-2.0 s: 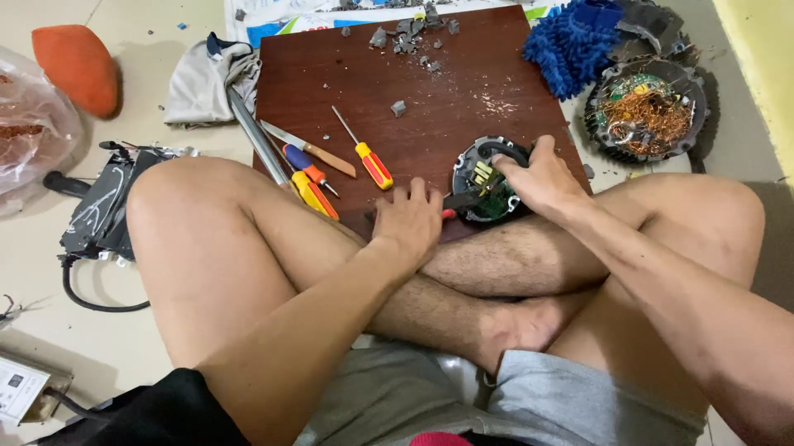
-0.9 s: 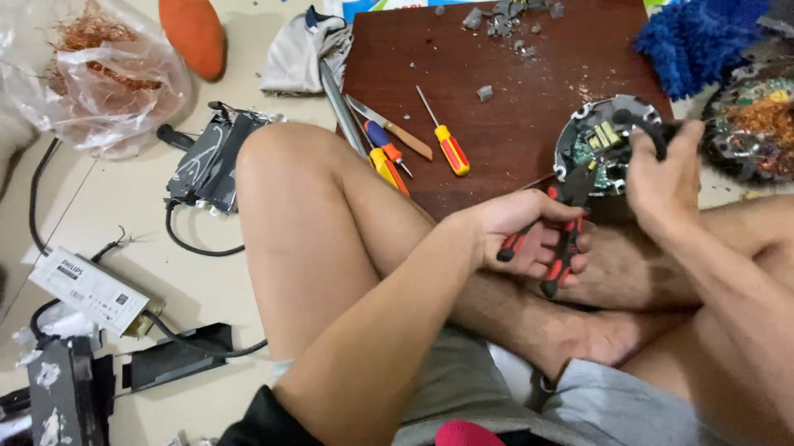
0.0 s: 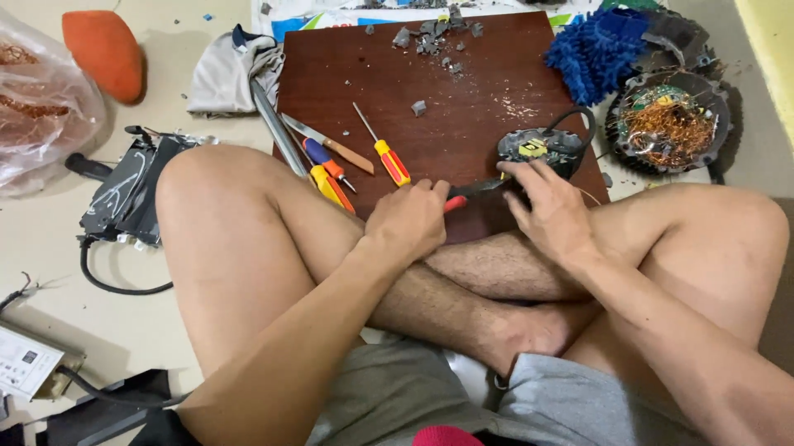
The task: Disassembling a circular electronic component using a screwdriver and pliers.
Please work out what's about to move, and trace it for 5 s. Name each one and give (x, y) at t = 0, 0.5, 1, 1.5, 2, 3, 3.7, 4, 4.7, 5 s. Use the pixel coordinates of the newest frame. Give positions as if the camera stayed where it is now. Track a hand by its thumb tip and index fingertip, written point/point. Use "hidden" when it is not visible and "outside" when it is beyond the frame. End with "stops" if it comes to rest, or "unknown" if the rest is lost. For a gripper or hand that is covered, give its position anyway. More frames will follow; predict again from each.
round black housing with green circuit board: (540, 156) (540, 156) (538, 160) (539, 167) (523, 175) (511, 185) (513, 182) stops
red and black pliers: (462, 198) (453, 176) (410, 152) (398, 176) stops
long screwdriver with dark blue handle: (452, 200) (452, 200) (452, 200) (452, 200) (449, 219) (473, 238) (479, 230) (484, 227) (491, 221) (488, 217)
small yellow and red screwdriver: (385, 151) (385, 151) (376, 136) (395, 149) stops
left hand: (428, 215)/(437, 202) (431, 204)/(426, 194) (403, 167)/(394, 149) (431, 203)/(429, 202) (440, 234)/(438, 228) (456, 268)/(475, 241) (467, 252)/(483, 239) (470, 257)/(484, 234) (480, 246)/(493, 223) (492, 229)/(499, 217)
right hand: (507, 198)/(499, 165) (637, 114)/(666, 112) (544, 160)/(576, 157) (548, 166)/(568, 150) (553, 169)/(566, 151) (534, 187)/(543, 166) (541, 185)/(556, 161) (541, 183)/(555, 162) stops

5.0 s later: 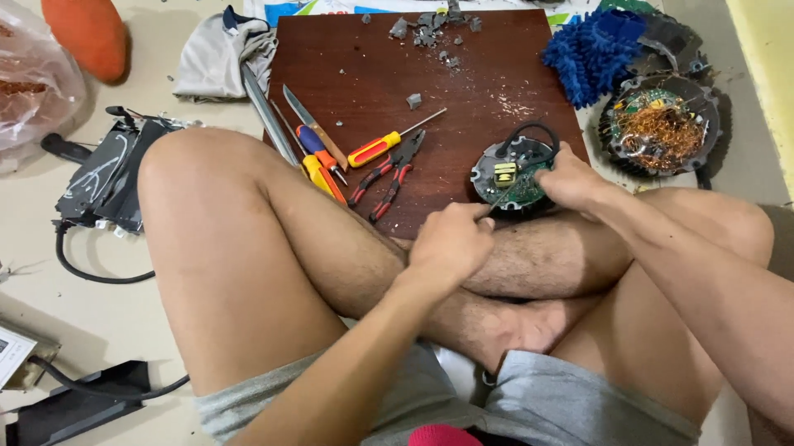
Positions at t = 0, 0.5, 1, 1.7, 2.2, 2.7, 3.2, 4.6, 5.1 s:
round black housing with green circuit board: (514, 175) (519, 170) (522, 120) (593, 120) (563, 129) (514, 178) (514, 177) (513, 169) (506, 178)
long screwdriver with dark blue handle: (484, 212) (454, 198) (450, 189) (437, 188) (433, 165) (445, 192) (452, 208) (466, 213) hidden
left hand: (487, 224)/(494, 213) (449, 199)/(453, 192) (442, 196)/(447, 184) (427, 202)/(438, 196) (430, 177)/(432, 173) (437, 201)/(444, 194) (442, 213)/(451, 211) (458, 229)/(454, 231) (471, 224)/(474, 231)
right hand: (534, 176)/(551, 157) (525, 181)/(546, 162) (529, 152)/(542, 108) (592, 131)/(606, 133) (576, 143)/(581, 143) (537, 169)/(560, 152) (534, 163)/(543, 148) (538, 151)/(544, 141) (521, 163)/(523, 148)

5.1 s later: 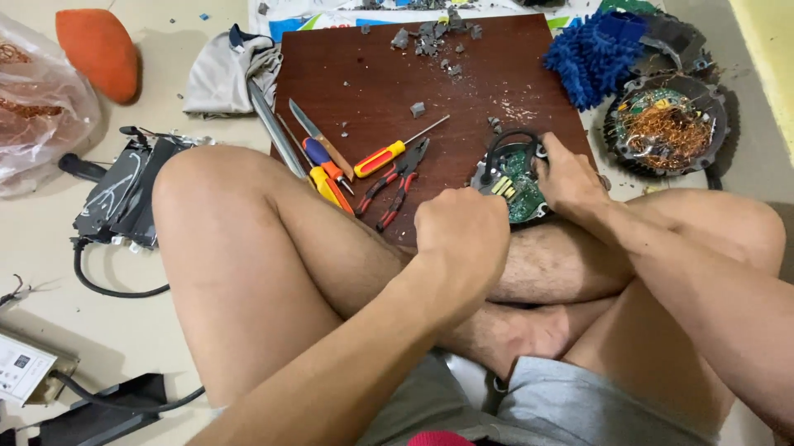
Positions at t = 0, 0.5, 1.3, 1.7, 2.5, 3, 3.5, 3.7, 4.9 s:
round black housing with green circuit board: (514, 183) (517, 183) (529, 178) (535, 154) (532, 186) (525, 181) (524, 181) (523, 182) (512, 186)
long screwdriver with dark blue handle: hidden hidden (449, 199) (448, 203) (447, 208) (455, 213) (457, 213) (454, 205) (471, 224)
left hand: (480, 230)/(483, 237) (472, 223)/(476, 229) (434, 200)/(445, 201) (540, 189)/(540, 195) (437, 207)/(442, 202) (440, 215)/(443, 217) (437, 213)/(441, 213) (434, 203)/(437, 207) (438, 234)/(443, 239)
right hand: (529, 168)/(530, 153) (534, 166)/(532, 147) (549, 159)/(549, 141) (542, 161)/(538, 138) (550, 158)/(545, 140) (551, 192)/(566, 175) (528, 207)/(531, 202) (518, 208)/(526, 206) (530, 180)/(538, 160)

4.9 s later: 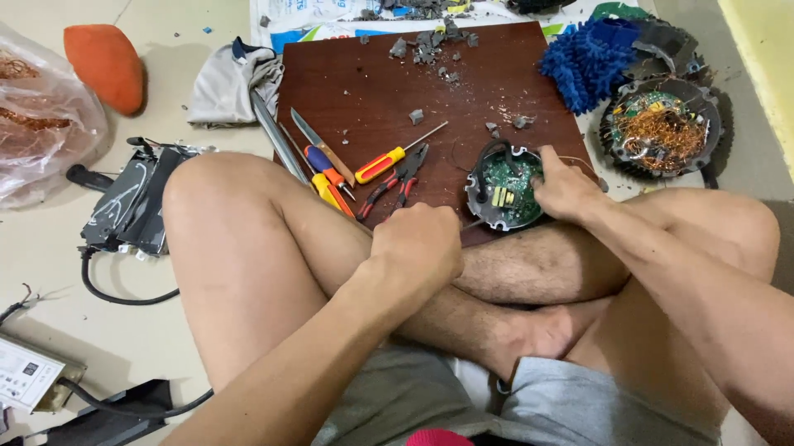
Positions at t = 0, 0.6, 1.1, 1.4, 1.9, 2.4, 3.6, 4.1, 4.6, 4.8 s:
round black housing with green circuit board: (507, 190) (509, 187) (525, 180) (523, 182) (519, 183) (523, 178) (524, 173) (530, 177) (520, 176) (523, 175)
long screwdriver with dark blue handle: (466, 228) (458, 220) (453, 214) (457, 213) (465, 210) (449, 208) (443, 199) (445, 212) stops
left hand: (435, 239)/(440, 244) (468, 232)/(470, 235) (441, 212)/(445, 209) (479, 214)/(484, 216) (455, 209)/(451, 208) (440, 211)/(443, 201) (432, 198)/(443, 197) (429, 217)/(434, 209) (487, 210)/(490, 216) (483, 195)/(482, 200)
right hand: (525, 184)/(531, 164) (526, 187)/(534, 172) (552, 175)/(555, 154) (544, 185)/(549, 157) (544, 177)/(547, 154) (548, 172)/(546, 153) (561, 169)/(556, 143) (558, 176)/(564, 149) (544, 180)/(546, 153) (546, 180)/(548, 149)

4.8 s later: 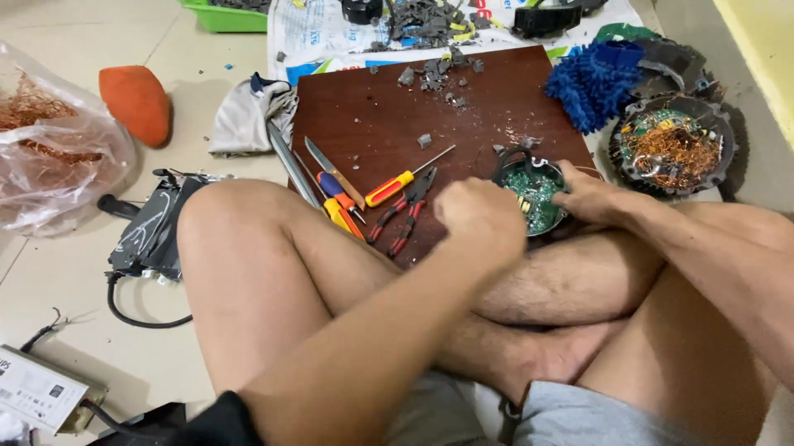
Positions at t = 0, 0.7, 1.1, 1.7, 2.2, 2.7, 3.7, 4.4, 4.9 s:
long screwdriver with dark blue handle: (451, 230) (449, 226) (456, 223) (466, 218) (477, 233) (494, 264) (500, 257) (506, 249) hidden
left hand: (488, 218)/(489, 222) (437, 225)/(443, 223) (486, 247)/(481, 250) (459, 222)/(465, 224) (470, 238)/(475, 237) (487, 271)/(486, 275) (478, 286)/(483, 277) (488, 284)/(491, 270) (535, 286)/(533, 280)
right hand: (554, 201)/(555, 170) (556, 200)/(548, 171) (541, 205)/(545, 169) (557, 190)/(554, 160) (571, 184)/(559, 162) (551, 193)/(566, 180) (541, 199)/(551, 173) (549, 193)/(554, 183) (548, 194)/(556, 180)

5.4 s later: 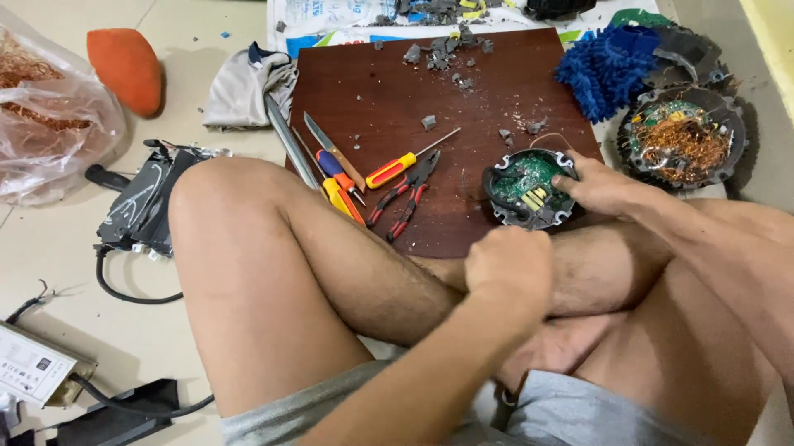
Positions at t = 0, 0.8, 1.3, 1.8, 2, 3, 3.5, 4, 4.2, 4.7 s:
round black housing with green circuit board: (532, 190) (536, 178) (537, 176) (552, 175) (555, 177) (546, 190) (531, 197) (543, 194) (547, 193) (559, 168)
long screwdriver with dark blue handle: hidden (486, 224) (487, 220) (490, 225) (491, 227) (499, 237) (500, 244) (497, 232) (496, 228) (494, 218)
left hand: (528, 261)/(527, 259) (482, 235)/(489, 219) (467, 232)/(484, 223) (467, 236)/(484, 232) (468, 236)/(485, 233) (489, 248)/(496, 245) (498, 258)/(493, 250) (524, 233)/(508, 225) (508, 254)/(510, 257) (487, 239)/(491, 230)
right hand: (552, 178)/(569, 154) (567, 168)/(574, 156) (567, 171)/(580, 157) (538, 211)/(571, 199) (546, 214)/(575, 209) (549, 193)/(572, 160) (535, 192)/(561, 164) (546, 196)/(560, 181) (549, 186)/(564, 182) (569, 171)/(602, 175)

